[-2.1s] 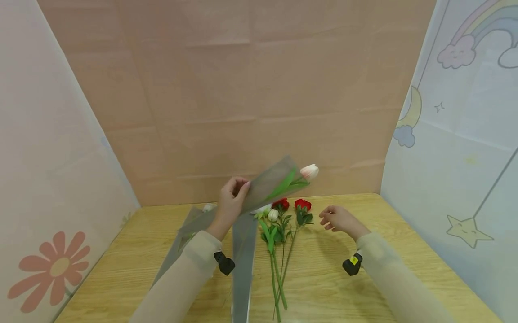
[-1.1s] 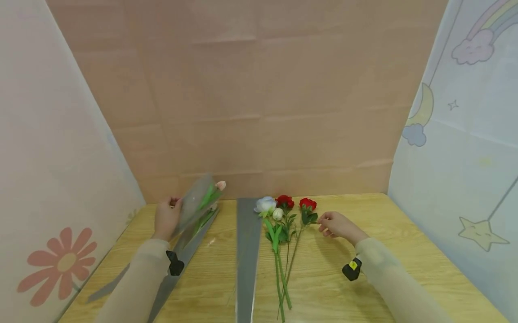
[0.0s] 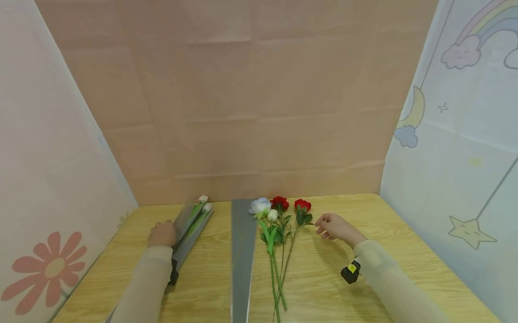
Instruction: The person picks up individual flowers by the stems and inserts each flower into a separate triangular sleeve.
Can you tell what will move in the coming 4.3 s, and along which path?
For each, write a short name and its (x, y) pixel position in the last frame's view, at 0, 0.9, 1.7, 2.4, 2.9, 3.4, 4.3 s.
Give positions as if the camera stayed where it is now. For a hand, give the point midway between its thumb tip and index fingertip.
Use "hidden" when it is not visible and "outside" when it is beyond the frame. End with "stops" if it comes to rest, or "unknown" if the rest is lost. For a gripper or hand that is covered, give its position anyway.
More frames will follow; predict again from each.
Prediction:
gray triangular sleeve: (243, 249) (243, 249) (243, 250) (237, 251) (214, 241) (251, 227) hidden
right hand: (322, 227) (317, 228) (317, 227) (319, 227) (317, 228) (294, 201) unknown

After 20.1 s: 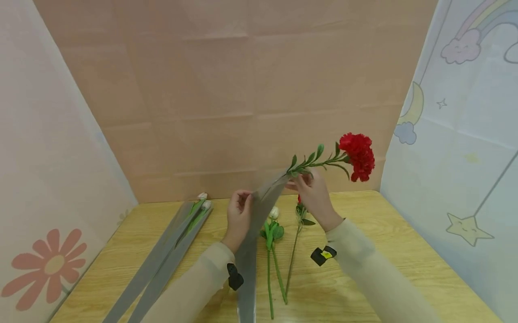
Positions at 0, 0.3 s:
red carnation: (287, 173) (287, 159)

